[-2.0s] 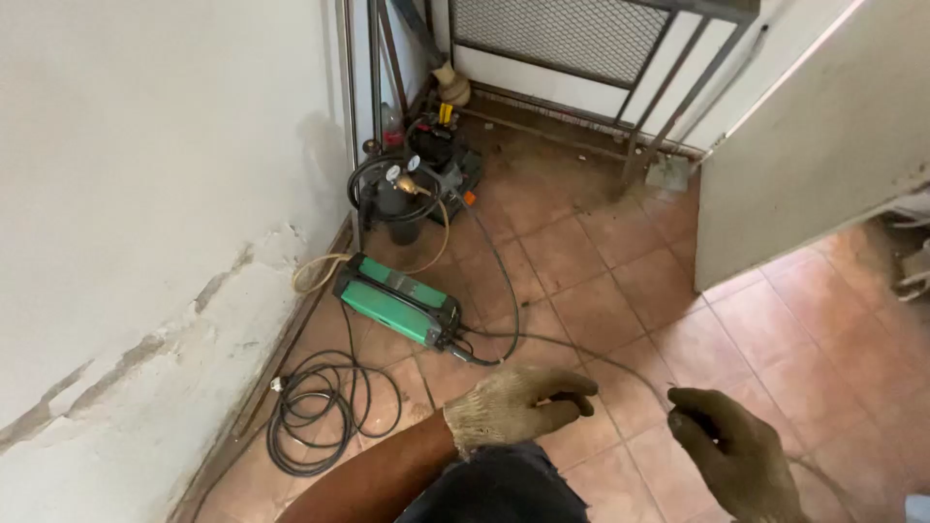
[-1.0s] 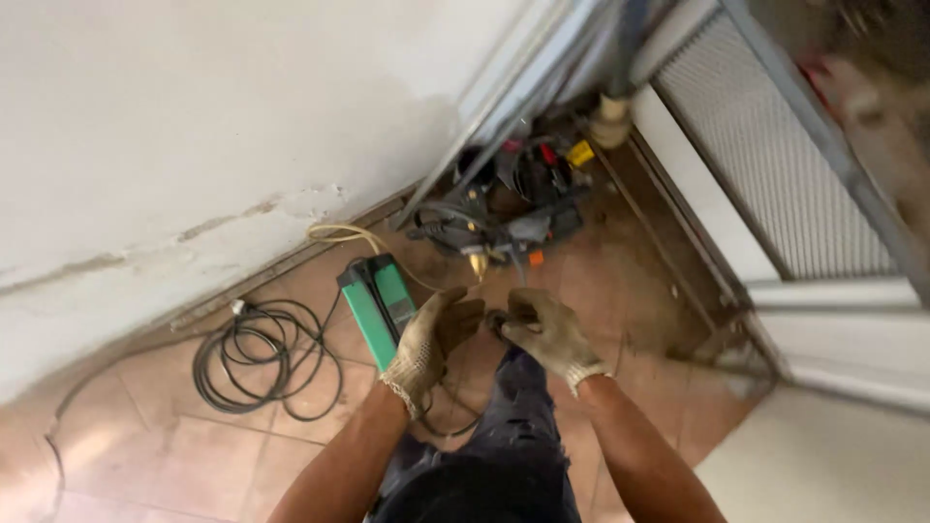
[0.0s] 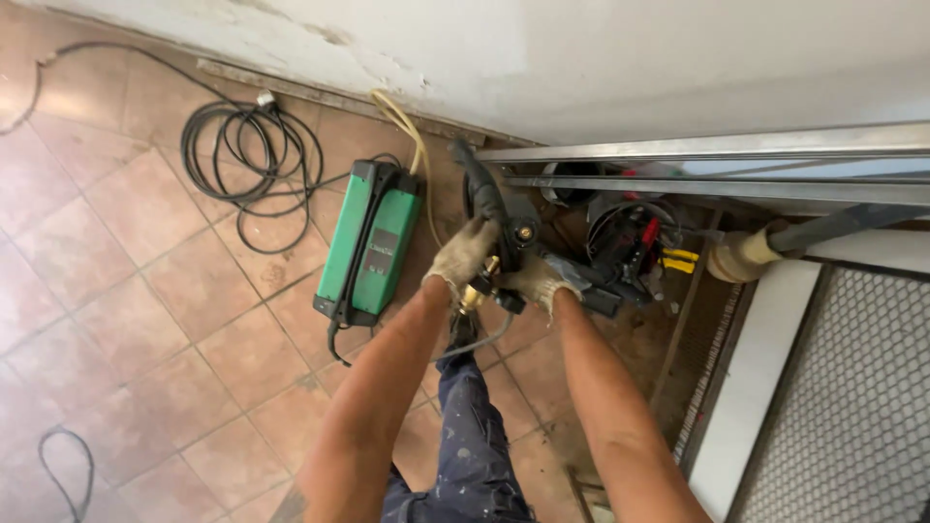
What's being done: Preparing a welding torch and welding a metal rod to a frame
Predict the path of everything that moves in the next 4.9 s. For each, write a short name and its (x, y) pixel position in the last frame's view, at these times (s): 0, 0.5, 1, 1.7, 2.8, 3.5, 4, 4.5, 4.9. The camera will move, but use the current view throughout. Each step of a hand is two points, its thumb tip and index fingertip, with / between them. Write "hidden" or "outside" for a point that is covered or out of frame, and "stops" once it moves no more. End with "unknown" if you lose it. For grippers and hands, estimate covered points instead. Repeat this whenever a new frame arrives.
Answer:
black MIG welding torch with cable: (485, 200) (508, 209) (480, 277) (339, 481) outside outside outside outside outside
left hand: (495, 219)/(484, 218) (505, 300)/(485, 280) (483, 299)/(469, 283) outside outside outside outside outside outside
right hand: (484, 281)/(498, 267) (500, 274)/(517, 263) (477, 341)/(487, 322) outside outside outside outside outside outside

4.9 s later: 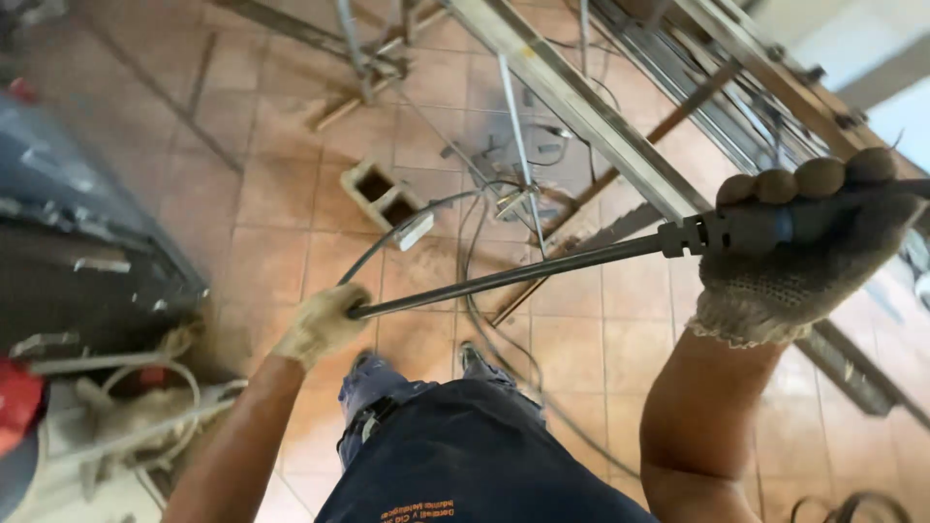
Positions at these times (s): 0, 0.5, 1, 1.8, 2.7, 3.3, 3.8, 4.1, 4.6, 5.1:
black MIG welding torch with cable: (821, 218) (501, 344) (565, 491) outside outside outside outside outside outside outside
left hand: (365, 314)/(365, 312) (147, 249)/(142, 195) (431, 435)/(468, 398) (635, 469)/(640, 466) outside outside outside outside outside outside
right hand: (892, 216)/(848, 174) (537, 348)/(512, 304) (565, 453)/(575, 439) outside outside outside outside outside outside outside

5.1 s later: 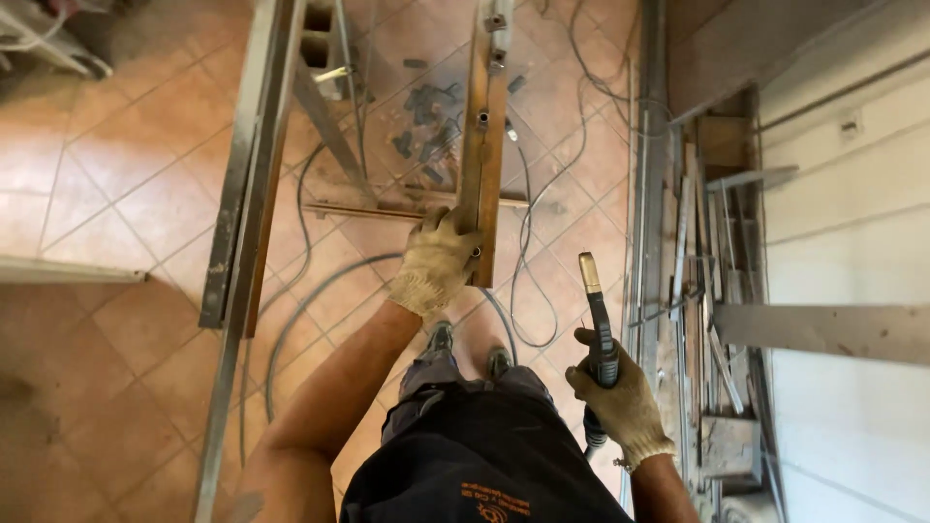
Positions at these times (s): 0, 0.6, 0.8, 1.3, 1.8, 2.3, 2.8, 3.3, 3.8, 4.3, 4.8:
black MIG welding torch with cable: (603, 356) (582, 345) (564, 348) (499, 398) (488, 230) (487, 263) outside outside outside outside outside
small metal sleeve: (475, 254) (473, 323) (473, 354) (471, 427) hidden hidden hidden hidden hidden hidden hidden
left hand: (477, 259)/(479, 239) (475, 255)/(471, 250) (496, 371)/(483, 356) (468, 437)/(460, 407) (457, 363)/(456, 350) (425, 349)/(428, 325) outside outside outside outside outside
right hand: (572, 372)/(574, 336) (566, 378)/(549, 341) (540, 385)/(529, 339) (470, 435)/(468, 382) (477, 255)/(483, 233) (463, 303)/(466, 280) outside outside outside outside outside

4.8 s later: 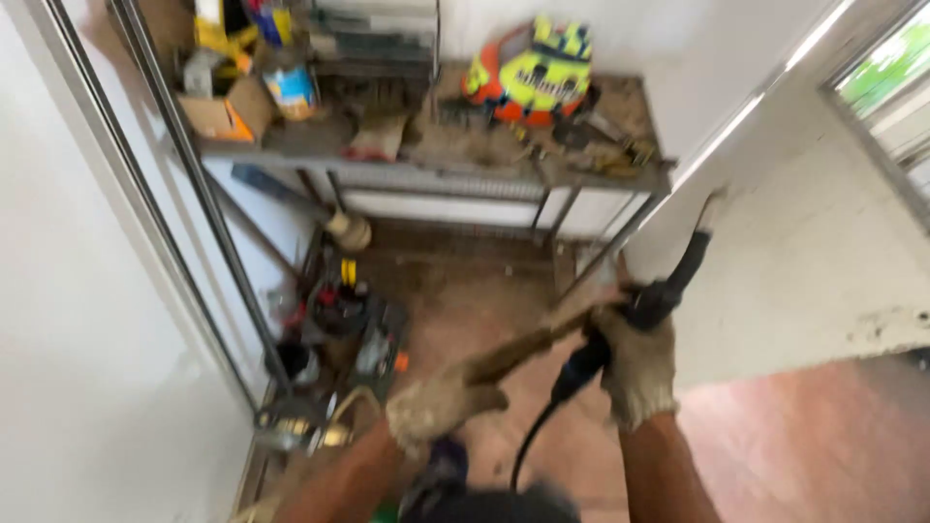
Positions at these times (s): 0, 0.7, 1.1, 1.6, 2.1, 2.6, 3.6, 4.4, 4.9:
black MIG welding torch with cable: (647, 308) (563, 178) (585, 138) (543, 36) (560, 153) (687, 428) outside hidden hidden
left hand: (516, 407)/(547, 337) (508, 229)/(510, 188) (518, 204)/(522, 178) (384, 181)/(386, 169) (409, 88)/(422, 72) (658, 235)/(664, 226) outside unknown
right hand: (591, 309)/(614, 288) (523, 185)/(547, 171) (540, 150)/(558, 140) (513, 47)/(551, 22) (526, 158)/(547, 155) (647, 380)/(751, 412) outside unknown

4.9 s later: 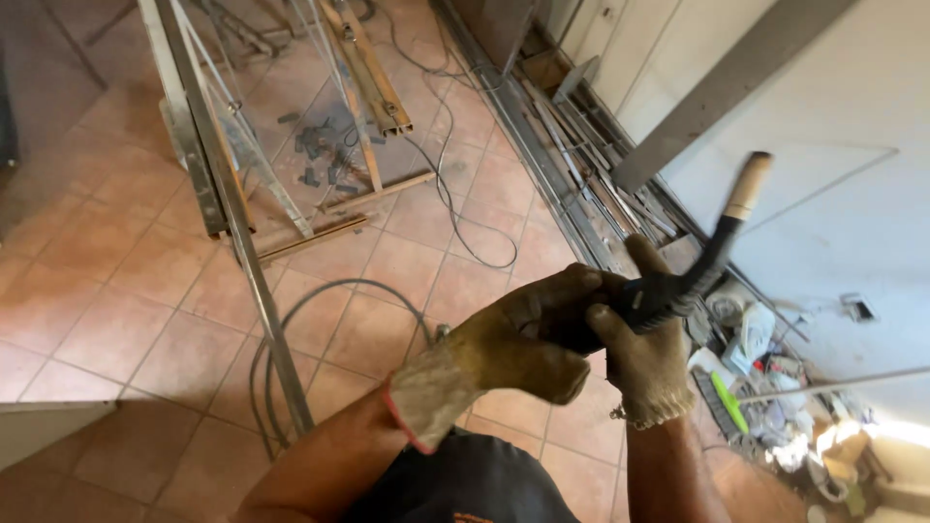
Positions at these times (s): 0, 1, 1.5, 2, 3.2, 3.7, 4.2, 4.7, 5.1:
black MIG welding torch with cable: (647, 301) (510, 146) (444, 135) (386, 199) (204, 159) (247, 257) stops
small metal sleeve: (389, 108) (380, 79) hidden hidden hidden outside outside outside outside
left hand: (577, 360)/(610, 283) (395, 67)/(386, 86) (382, 148)/(396, 158) (366, 403)/(362, 405) outside outside outside outside outside
right hand: (581, 299)/(610, 257) (484, 91)/(465, 74) (459, 96)/(425, 90) (406, 223)/(366, 221) (186, 252)/(146, 205) (43, 509)/(15, 495) outside outside outside

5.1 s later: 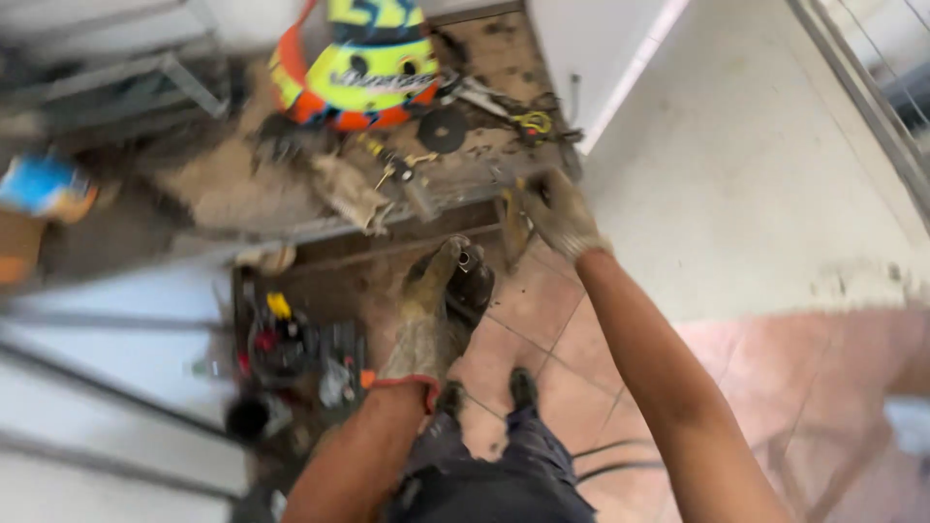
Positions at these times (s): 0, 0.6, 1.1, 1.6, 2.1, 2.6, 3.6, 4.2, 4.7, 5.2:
yellow-handled pliers: (514, 215) outside outside outside outside outside outside outside outside outside
small metal sleeve: (465, 259) outside outside hidden hidden hidden outside hidden hidden outside
left hand: (459, 231)/(461, 241) outside outside outside outside outside outside outside outside outside
right hand: (521, 204)/(529, 192) outside outside outside outside outside outside outside outside outside

